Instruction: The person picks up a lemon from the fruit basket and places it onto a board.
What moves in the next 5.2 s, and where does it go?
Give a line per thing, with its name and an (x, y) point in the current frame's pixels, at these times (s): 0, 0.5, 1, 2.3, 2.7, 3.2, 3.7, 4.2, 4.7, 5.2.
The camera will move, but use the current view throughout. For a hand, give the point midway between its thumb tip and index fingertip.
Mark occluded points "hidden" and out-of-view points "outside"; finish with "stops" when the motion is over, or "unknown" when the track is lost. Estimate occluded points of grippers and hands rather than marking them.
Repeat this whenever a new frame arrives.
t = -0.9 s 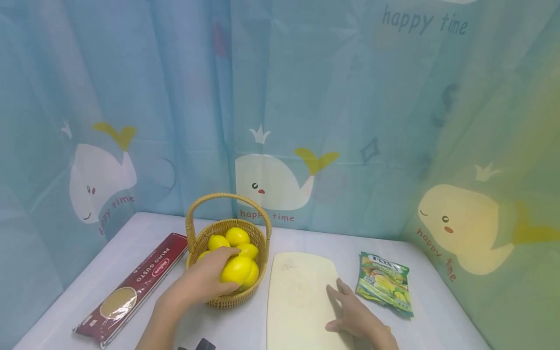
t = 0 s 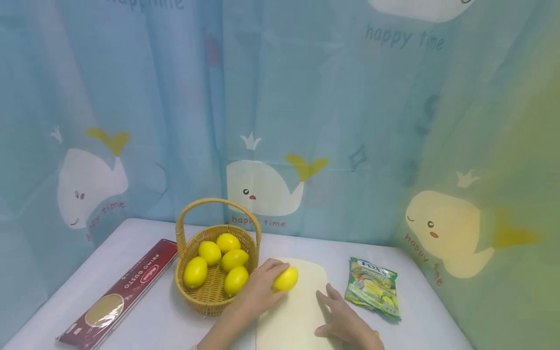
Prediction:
left hand: (298, 278) (297, 273) (295, 273) (295, 271) (298, 273) (300, 287) (279, 274) (254, 262) (253, 265) (251, 270)

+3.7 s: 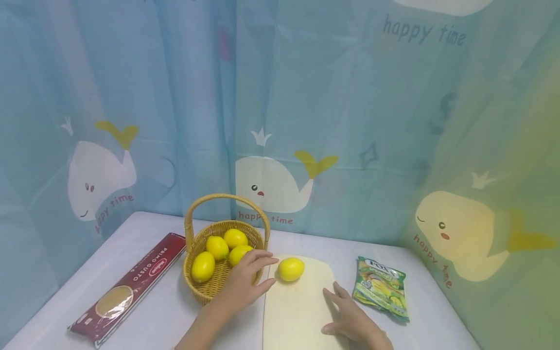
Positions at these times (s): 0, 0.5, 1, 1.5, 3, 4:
left hand: (287, 272) (262, 259) (260, 261) (258, 267) (257, 274) (256, 273)

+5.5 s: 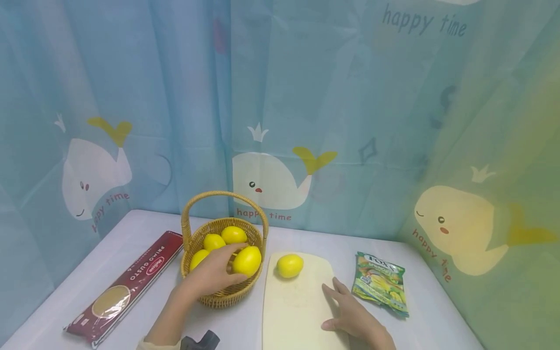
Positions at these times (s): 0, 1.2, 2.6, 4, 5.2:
yellow lemon: (247, 261) (278, 283) (286, 293) (289, 288) (286, 286)
left hand: (258, 261) (290, 283) (296, 292) (297, 288) (272, 258)

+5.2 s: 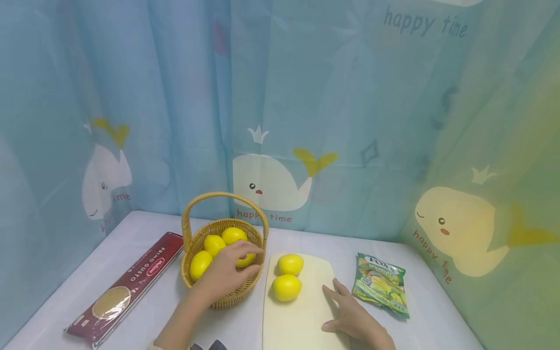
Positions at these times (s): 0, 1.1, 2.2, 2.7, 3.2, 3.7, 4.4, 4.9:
yellow lemon: (201, 264) (204, 268) (212, 269) (217, 270) (223, 271) (229, 271) (231, 270) (237, 265)
left hand: (272, 259) (223, 263) (227, 267) (232, 270) (236, 268) (241, 268) (243, 268) (249, 262)

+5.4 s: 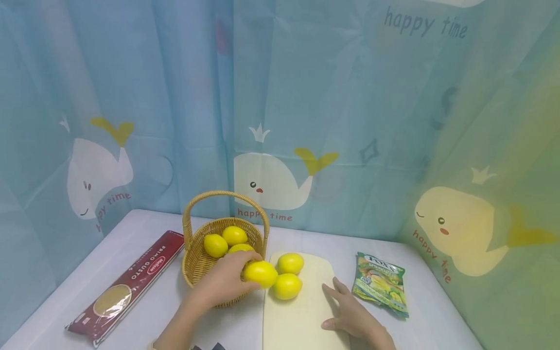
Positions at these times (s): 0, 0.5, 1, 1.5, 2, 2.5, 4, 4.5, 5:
yellow lemon: (260, 274) (274, 296) (279, 313) (279, 314) (283, 313) stops
left hand: (272, 273) (287, 296) (291, 314) (288, 316) (290, 318) (288, 317) (274, 268) (255, 251) (252, 254)

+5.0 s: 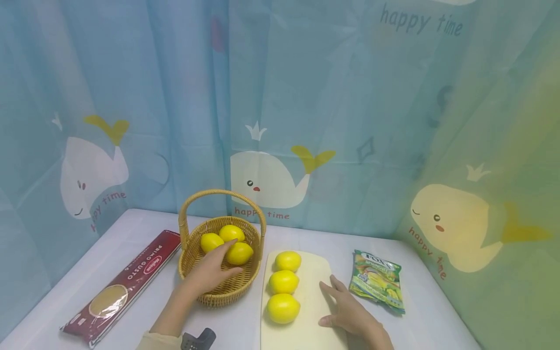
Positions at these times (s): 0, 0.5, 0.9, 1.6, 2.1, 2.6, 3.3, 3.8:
yellow lemon: (239, 253) (238, 256) (238, 261) (239, 266) stops
left hand: (249, 253) (248, 258) (250, 259) (250, 263) stops

